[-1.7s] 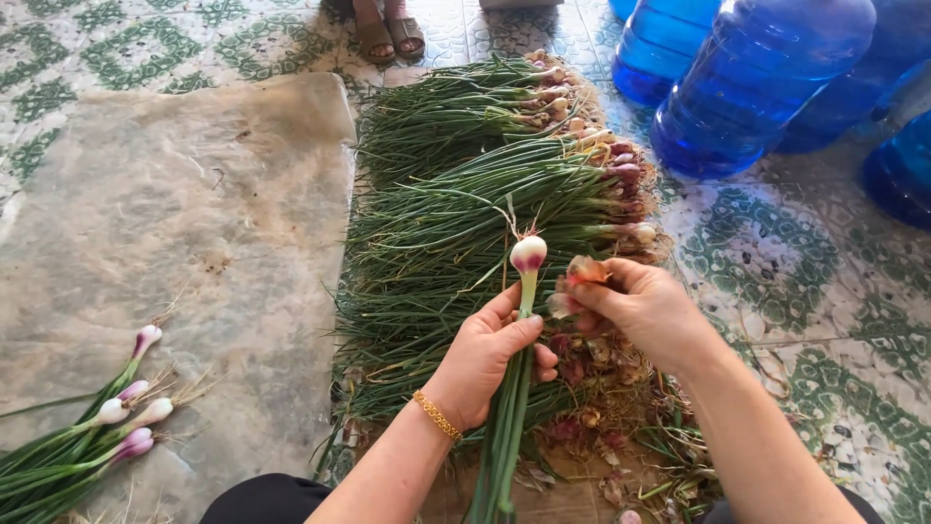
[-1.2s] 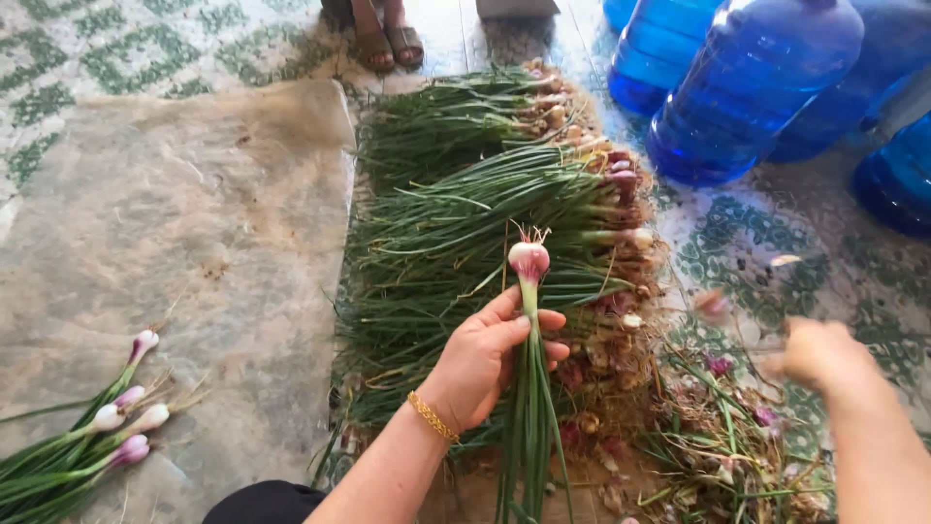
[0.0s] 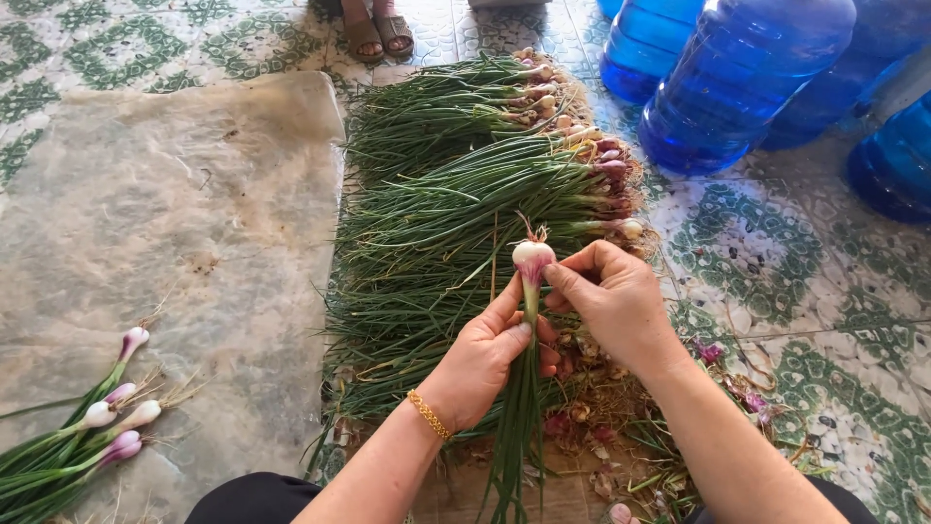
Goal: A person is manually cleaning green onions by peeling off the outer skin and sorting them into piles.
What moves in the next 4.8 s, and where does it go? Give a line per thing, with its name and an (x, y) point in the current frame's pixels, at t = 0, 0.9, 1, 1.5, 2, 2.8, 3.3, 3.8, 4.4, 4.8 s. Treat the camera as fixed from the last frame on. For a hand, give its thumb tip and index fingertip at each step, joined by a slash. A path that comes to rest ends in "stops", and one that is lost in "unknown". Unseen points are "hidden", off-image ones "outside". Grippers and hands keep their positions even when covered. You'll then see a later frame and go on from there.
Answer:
green onion with purple-white bulb: (525, 357) (368, 217) (365, 220) (332, 211) (287, 204) (301, 215) (288, 212) (283, 216) (325, 227) (323, 218)
left hand: (532, 323)/(533, 262) (302, 177)/(283, 138) (296, 177)/(277, 139) (256, 173)/(203, 140) (188, 178)/(130, 162) (183, 183)/(147, 167) (163, 187)/(124, 176) (154, 190)/(114, 180) (214, 189)/(169, 173) (237, 184)/(193, 166)
right hand: (551, 263)/(563, 272) (524, 304)/(505, 272) (509, 304)/(493, 281) (524, 343)/(509, 338) (542, 321)/(542, 328) (525, 255)/(520, 255) (588, 282)/(582, 268) (559, 308)/(544, 304) (569, 289)/(566, 289) (603, 317)/(601, 323)

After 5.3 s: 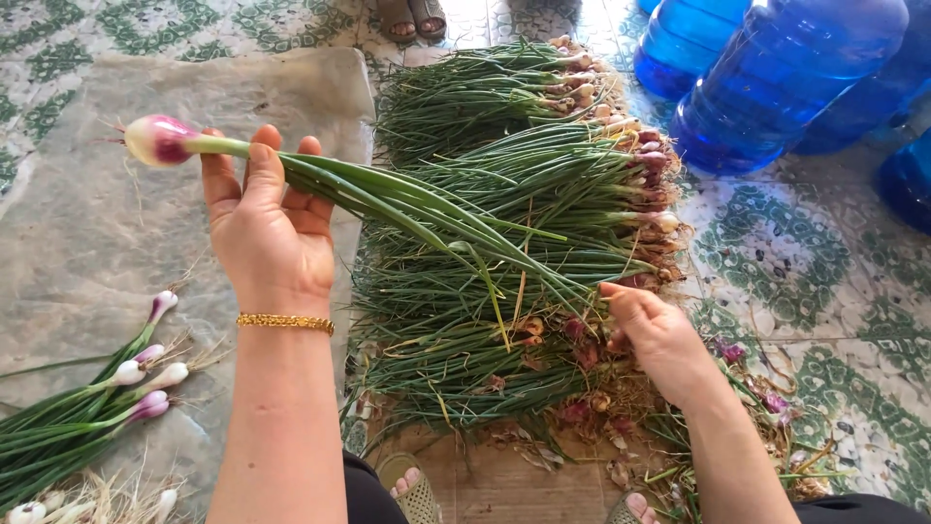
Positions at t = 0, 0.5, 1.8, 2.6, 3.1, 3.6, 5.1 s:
green onion with purple-white bulb: (364, 189) (358, 187) (364, 187) (359, 189) outside hidden hidden
green onion with cream bulb: (599, 220) (599, 220) (599, 220) (599, 220) (599, 220) (599, 220) (721, 318)
left hand: (266, 147)/(217, 130) (269, 145)/(219, 128) (274, 146)/(222, 128) (274, 146)/(228, 126) outside (116, 350)/(117, 338) (719, 338)/(701, 239)
right hand: (619, 295)/(599, 291) (600, 305)/(595, 320) (529, 316)/(513, 302) (519, 306)/(522, 310) (689, 389)/(710, 397) (750, 339)/(755, 358) outside/(921, 272)

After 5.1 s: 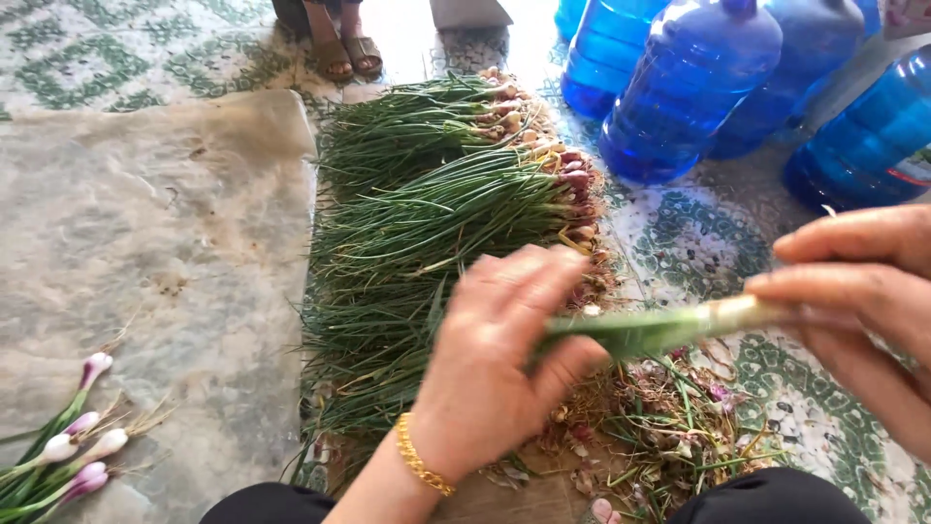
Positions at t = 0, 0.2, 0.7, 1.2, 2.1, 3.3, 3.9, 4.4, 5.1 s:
green onion with cream bulb: (618, 330) (569, 340) (489, 330) (465, 314) (492, 360) (495, 371) (472, 352) (493, 368) (484, 356)
left hand: (605, 353)/(581, 264) (567, 355)/(583, 317) (486, 315)/(488, 297) (443, 283)/(460, 275) (512, 320)/(520, 315) (498, 330)/(490, 286) (469, 309)/(475, 276) (510, 334)/(494, 274) (492, 300)/(485, 265)
right hand: (779, 324)/(757, 277) (662, 299)/(689, 185) (518, 289)/(516, 294) (717, 332)/(695, 334) (557, 297)/(535, 290) (517, 283)/(509, 287) (637, 272)/(636, 279) (517, 288)/(515, 297) (567, 286)/(551, 273)

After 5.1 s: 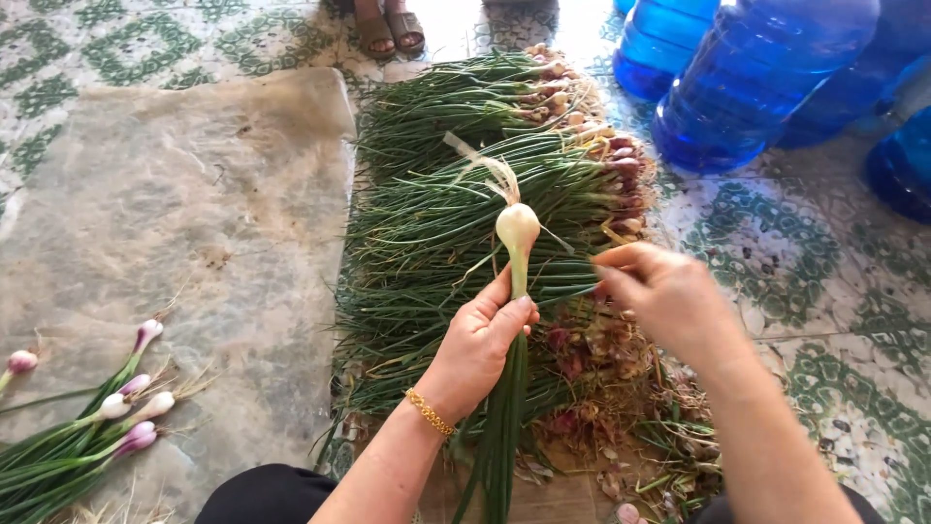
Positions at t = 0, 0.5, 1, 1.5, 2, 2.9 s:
green onion with cream bulb: (514, 349) (527, 364) (526, 359) (529, 360) (514, 346) (362, 276)
left hand: (526, 295)/(520, 257) (541, 321)/(531, 270) (525, 311)/(527, 272) (536, 324)/(531, 264) (512, 288)/(514, 253) (261, 201)/(249, 174)
right hand: (608, 284)/(590, 269) (547, 288)/(542, 293) (557, 290)/(547, 280) (547, 280)/(539, 290) (534, 295)/(519, 281) (559, 327)/(541, 325)

